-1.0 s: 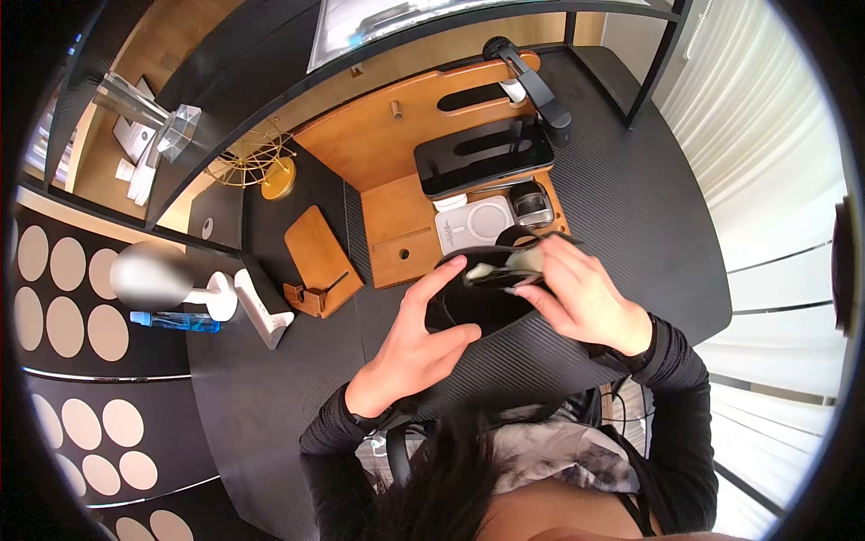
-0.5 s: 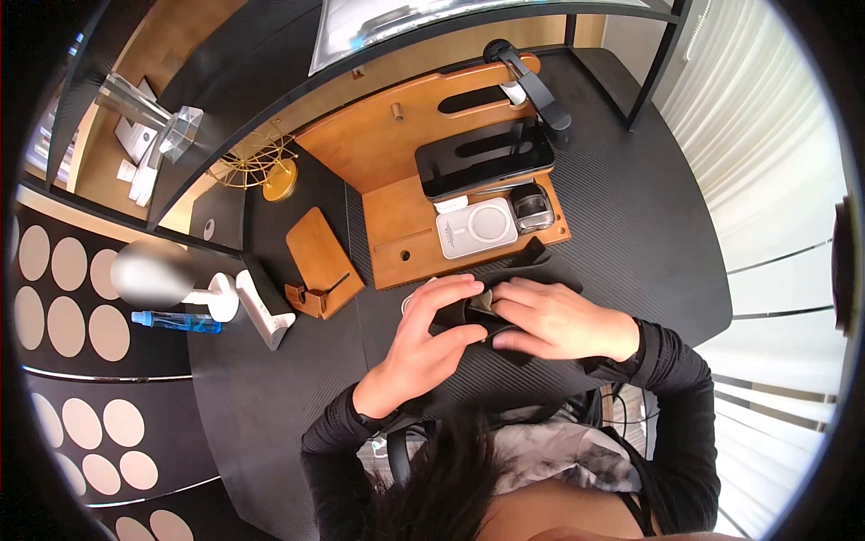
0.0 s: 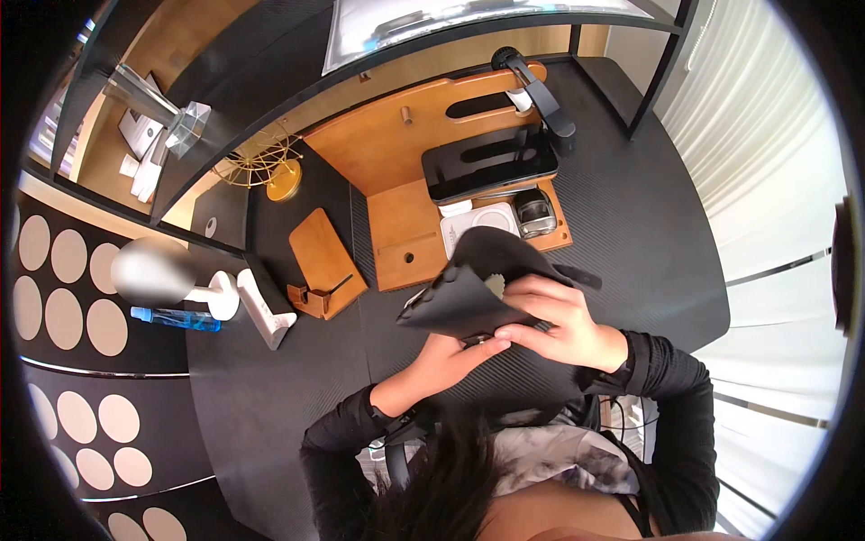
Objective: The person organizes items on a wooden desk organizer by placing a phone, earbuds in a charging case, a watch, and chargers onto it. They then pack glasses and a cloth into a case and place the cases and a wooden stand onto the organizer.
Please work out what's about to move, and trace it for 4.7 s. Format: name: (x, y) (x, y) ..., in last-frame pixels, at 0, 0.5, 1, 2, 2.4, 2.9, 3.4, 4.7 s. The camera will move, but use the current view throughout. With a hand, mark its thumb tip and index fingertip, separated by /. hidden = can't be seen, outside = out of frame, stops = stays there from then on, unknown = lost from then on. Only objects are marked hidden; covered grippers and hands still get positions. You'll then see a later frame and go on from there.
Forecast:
black leather glasses case: (470, 292) (469, 298) (455, 279) (471, 281) (376, 165) (348, 157) stops
gray glasses case: (266, 300) (266, 300) (266, 300) (266, 300) (266, 300) (266, 300) (264, 307) (376, 196)
left hand: (506, 350)/(504, 311) (490, 336)/(484, 299) (468, 303)/(469, 278) (469, 328)/(468, 284) (369, 186)/(357, 164) (313, 210)/(298, 192) (256, 317)/(234, 308) (384, 230)/(370, 197)
right hand: (502, 336)/(497, 305) (504, 356)/(496, 336) (505, 325)/(491, 304) (505, 320)/(505, 300) (503, 315)/(484, 299) (501, 320)/(480, 308) (500, 330)/(479, 317) (507, 339)/(489, 329)

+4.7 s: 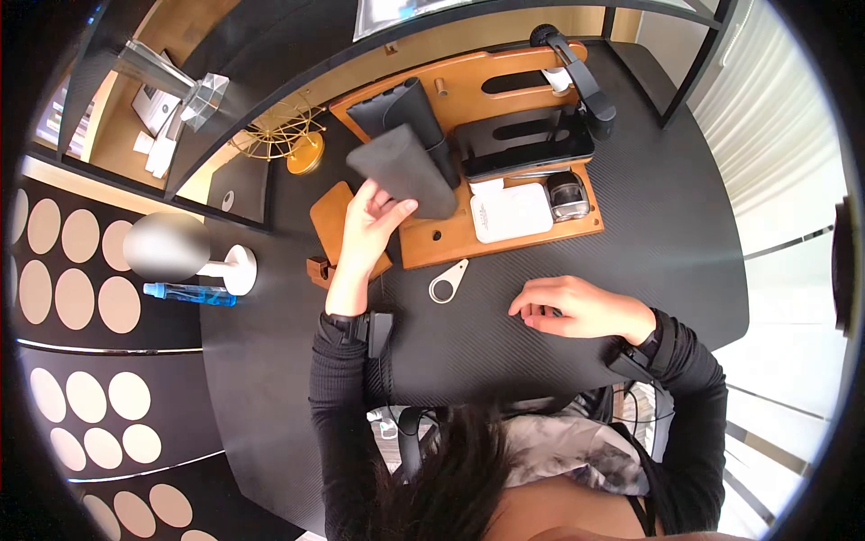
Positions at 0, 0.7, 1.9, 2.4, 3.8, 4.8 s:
wooden phone stand: (335, 226) (335, 226) (347, 238) (346, 237) (311, 222) (408, 191)
flat metal ring tool: (449, 281) (449, 281) (449, 281) (449, 281) (442, 286) (449, 316)
left hand: (412, 205)/(398, 171) (402, 193)/(377, 162) (334, 273)/(326, 250) (336, 281)/(328, 269) (327, 278)/(310, 238) (421, 244)/(407, 205)
right hand: (534, 324)/(517, 312) (530, 327)/(519, 320) (454, 323)/(450, 321) (455, 323)/(450, 322) (462, 293)/(448, 275) (465, 309)/(468, 299)

